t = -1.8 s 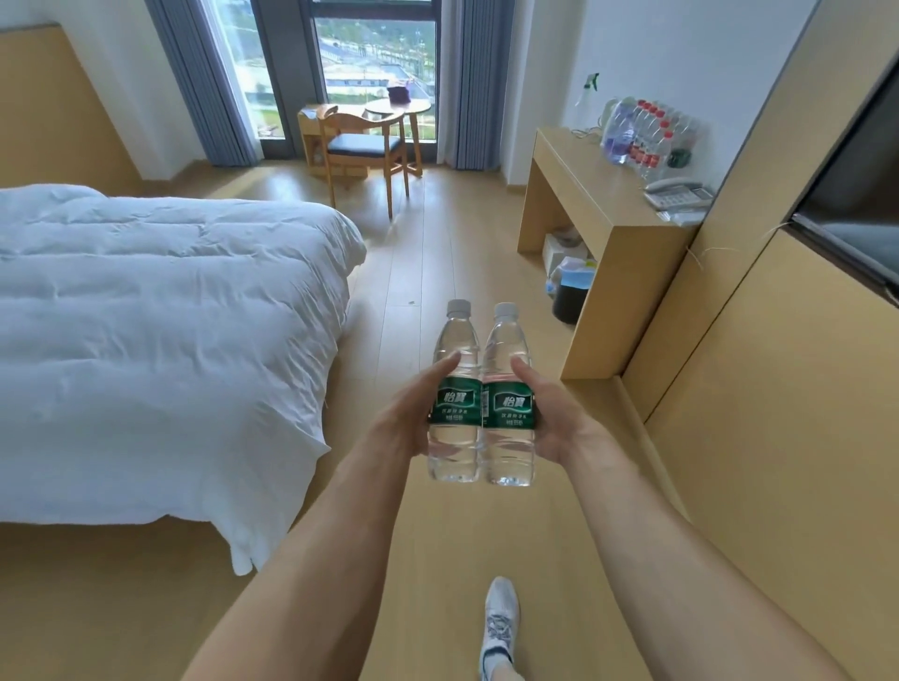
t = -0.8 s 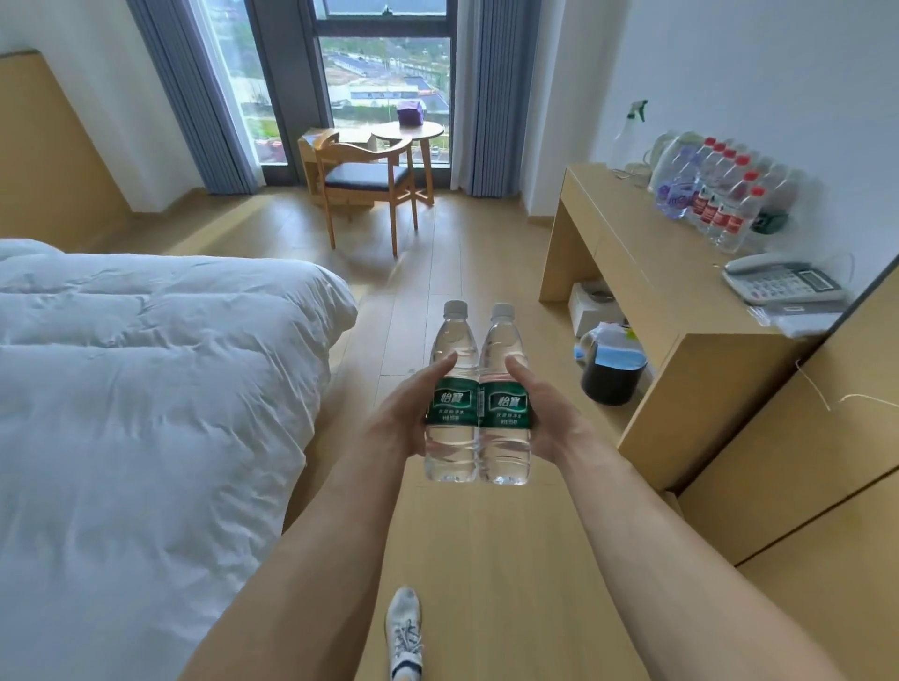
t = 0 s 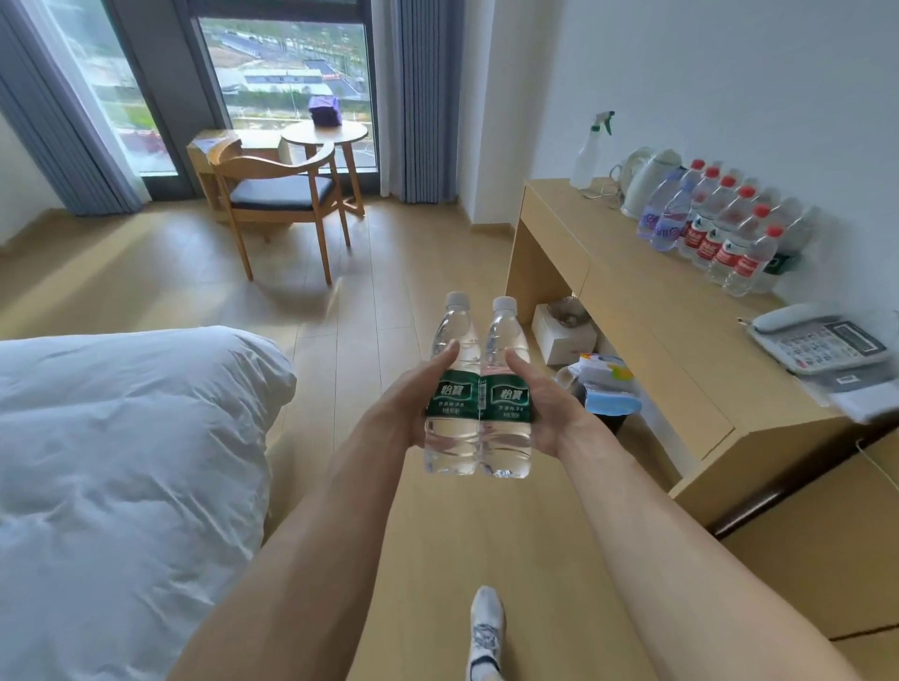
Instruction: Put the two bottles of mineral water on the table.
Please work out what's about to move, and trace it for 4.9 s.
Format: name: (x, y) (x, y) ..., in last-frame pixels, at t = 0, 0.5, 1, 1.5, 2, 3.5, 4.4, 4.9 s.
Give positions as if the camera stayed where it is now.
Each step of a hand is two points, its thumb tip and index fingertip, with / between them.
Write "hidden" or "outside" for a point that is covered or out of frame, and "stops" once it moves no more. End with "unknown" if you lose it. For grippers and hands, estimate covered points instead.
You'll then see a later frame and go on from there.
green-label water bottle: (454, 392) (458, 287) (486, 241) (523, 195) (608, 202) (671, 220) (671, 207) (684, 208)
green-label water bottle: (506, 396) (497, 287) (518, 242) (546, 200) (626, 212) (689, 236) (689, 220) (690, 222)
left hand: (464, 347)/(481, 377) (472, 245)/(481, 277) (502, 208)/(503, 232) (538, 171)/(541, 195) (628, 181)/(622, 203) (672, 222)/(679, 214) (686, 200)/(708, 187) (702, 199)/(720, 185)
right hand: (499, 354)/(473, 371) (492, 252)/(472, 275) (512, 213)/(498, 231) (543, 175)/(539, 194) (627, 187)/(624, 210) (675, 230)/(703, 234) (694, 214)/(710, 212) (693, 216)/(713, 210)

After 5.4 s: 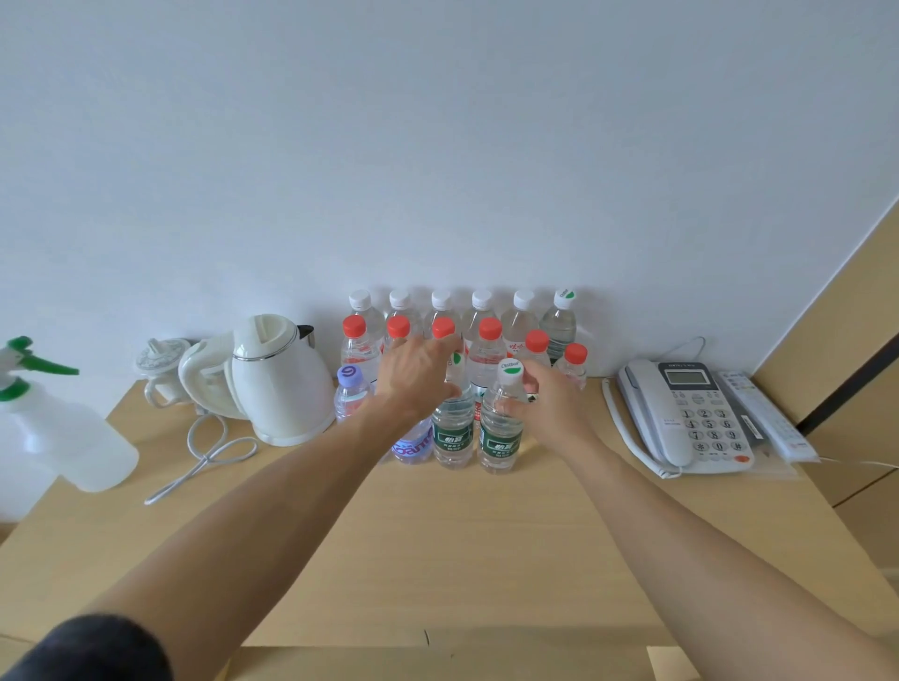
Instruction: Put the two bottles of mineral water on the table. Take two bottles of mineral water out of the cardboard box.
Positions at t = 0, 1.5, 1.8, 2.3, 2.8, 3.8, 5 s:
left hand: (461, 385)/(454, 341) (458, 386)/(454, 344) (458, 386)/(450, 345) (459, 386)/(448, 347) (459, 388)/(447, 349) (509, 312)/(493, 310) unknown
right hand: (497, 406)/(504, 372) (496, 401)/(511, 377) (492, 402)/(512, 380) (493, 401)/(513, 379) (493, 402)/(512, 380) (553, 372)/(567, 363) unknown

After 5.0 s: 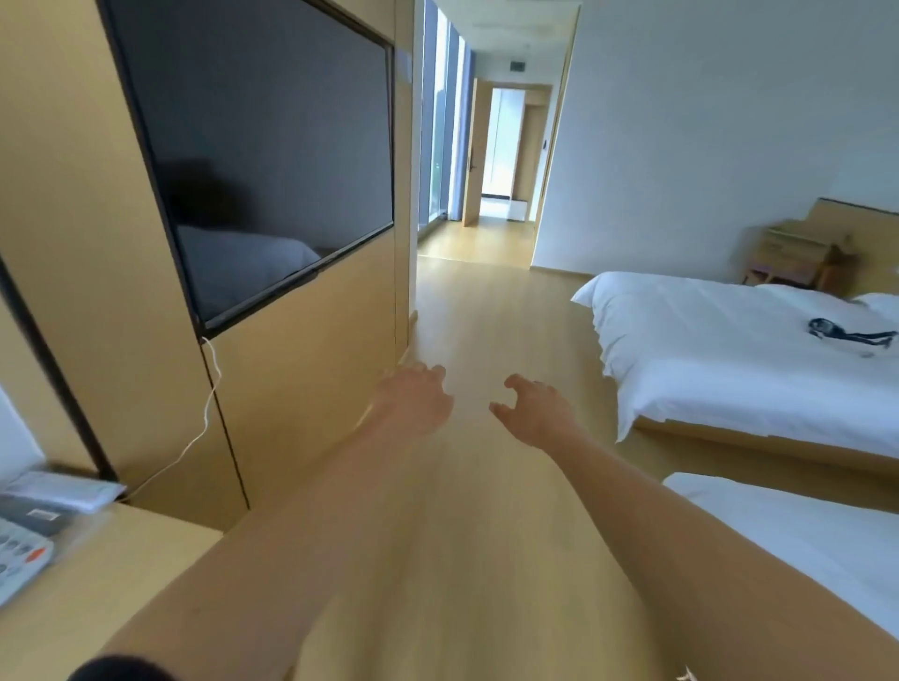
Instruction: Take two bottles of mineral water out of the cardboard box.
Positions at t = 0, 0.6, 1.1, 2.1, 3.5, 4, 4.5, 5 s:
left hand: (445, 390)/(434, 378) (497, 325)/(492, 316) (503, 297)/(501, 291) (538, 256)/(536, 252) (545, 216)/(542, 214) (553, 216)/(552, 215) (556, 210)/(556, 210) (565, 207)/(565, 207)
right hand: (492, 402)/(507, 381) (537, 343)/(551, 334) (536, 309)/(550, 302) (566, 267)/(575, 264) (553, 223)/(559, 221) (560, 219)/(565, 218) (562, 212)/(567, 212) (571, 211)/(576, 212)

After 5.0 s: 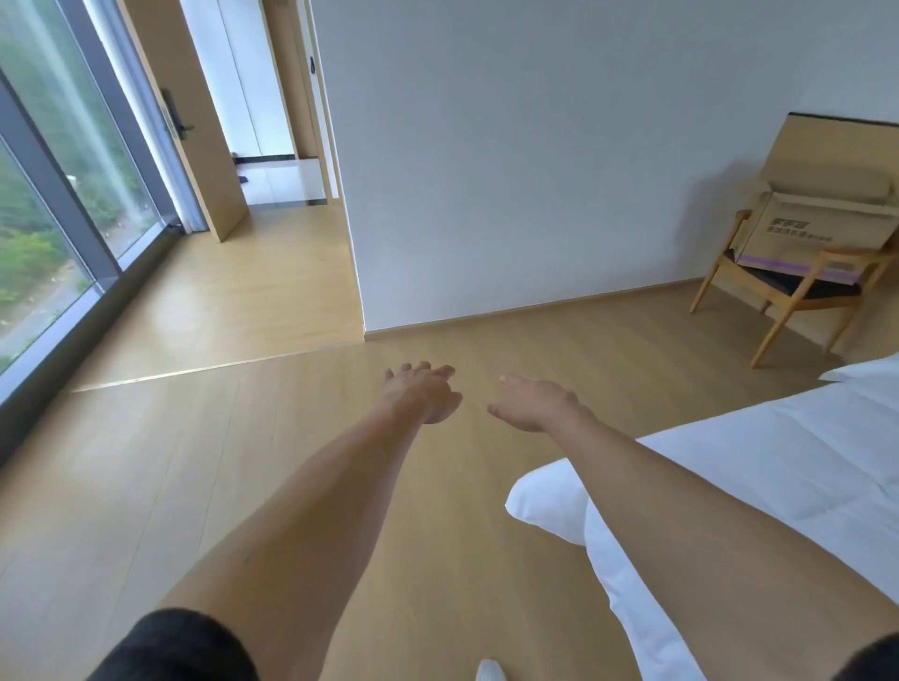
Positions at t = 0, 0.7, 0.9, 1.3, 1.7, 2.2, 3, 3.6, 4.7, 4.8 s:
left hand: (454, 390)/(448, 366) (490, 279)/(488, 269) (504, 256)/(505, 249) (547, 223)/(552, 220) (616, 224)/(621, 223) (707, 211)/(711, 214) (830, 203)/(836, 205) (864, 195)/(863, 198) (837, 182)/(832, 182) (825, 184)/(820, 184)
right hand: (487, 402)/(504, 377) (517, 291)/(528, 283) (530, 271)/(544, 263) (563, 238)/(580, 235) (633, 239)/(653, 240) (727, 230)/(746, 234) (846, 205)/(870, 209) (884, 196)/outside (871, 180)/(877, 181) (861, 181)/(866, 181)

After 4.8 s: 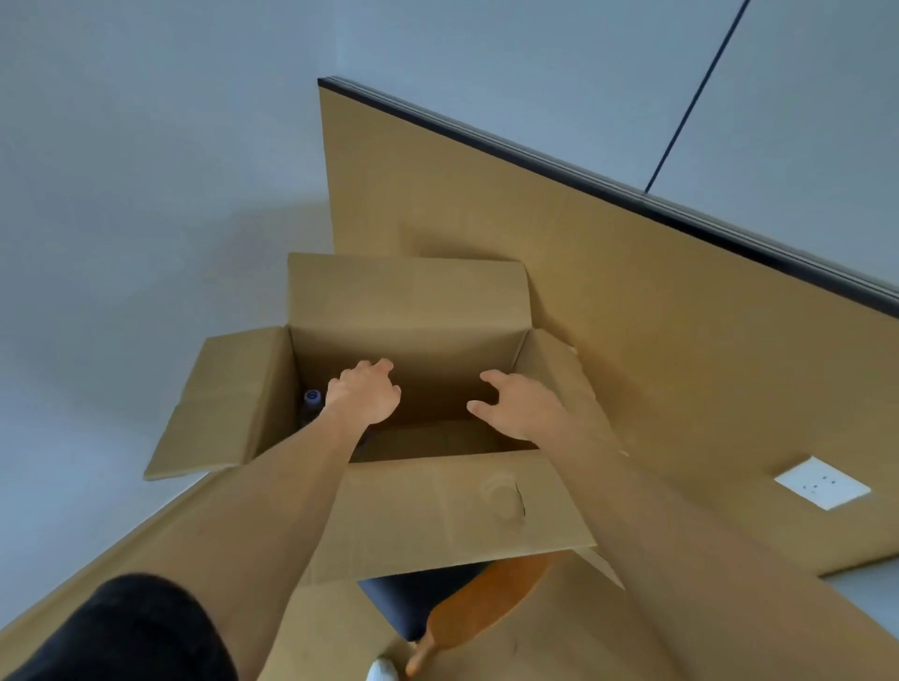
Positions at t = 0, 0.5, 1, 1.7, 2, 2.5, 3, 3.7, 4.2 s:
purple-capped Ganten water bottle: (310, 409) hidden hidden hidden (358, 413) (395, 433) (395, 439) (409, 403) (405, 358)
purple-capped Ganten water bottle: (347, 410) (347, 410) (349, 415) (421, 424) (435, 427) (437, 438) (436, 439) (454, 403) (460, 357)
left hand: (395, 386)/(389, 364) (323, 390)/(316, 362) (322, 399)/(317, 378) (323, 410)/(317, 402) (356, 401)/(352, 403) (391, 442)/(397, 417) (386, 454)/(391, 429) (427, 382)/(420, 396) (412, 322)/(427, 350)
right hand: (471, 400)/(484, 371) (361, 409)/(364, 383) (354, 411)/(342, 389) (429, 420)/(421, 404) (439, 424)/(435, 410) (443, 451)/(435, 416) (434, 453)/(435, 426) (450, 384)/(437, 392) (458, 318)/(431, 347)

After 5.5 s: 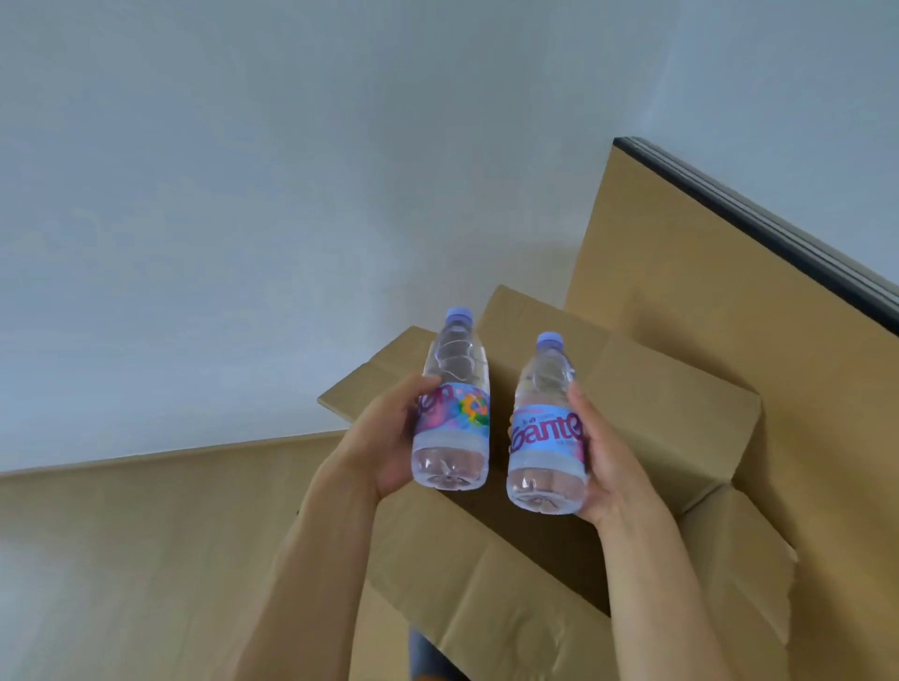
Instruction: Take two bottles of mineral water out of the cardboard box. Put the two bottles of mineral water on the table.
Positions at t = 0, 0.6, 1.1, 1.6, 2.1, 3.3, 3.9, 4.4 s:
purple-capped Ganten water bottle: (454, 404) (192, 470) outside outside outside hidden hidden hidden
purple-capped Ganten water bottle: (548, 428) (309, 431) outside outside outside hidden hidden hidden
left hand: (447, 383)/(463, 391) (176, 456)/(193, 428) outside unknown
right hand: (561, 385)/(521, 407) (302, 394)/(290, 423) outside outside outside unknown

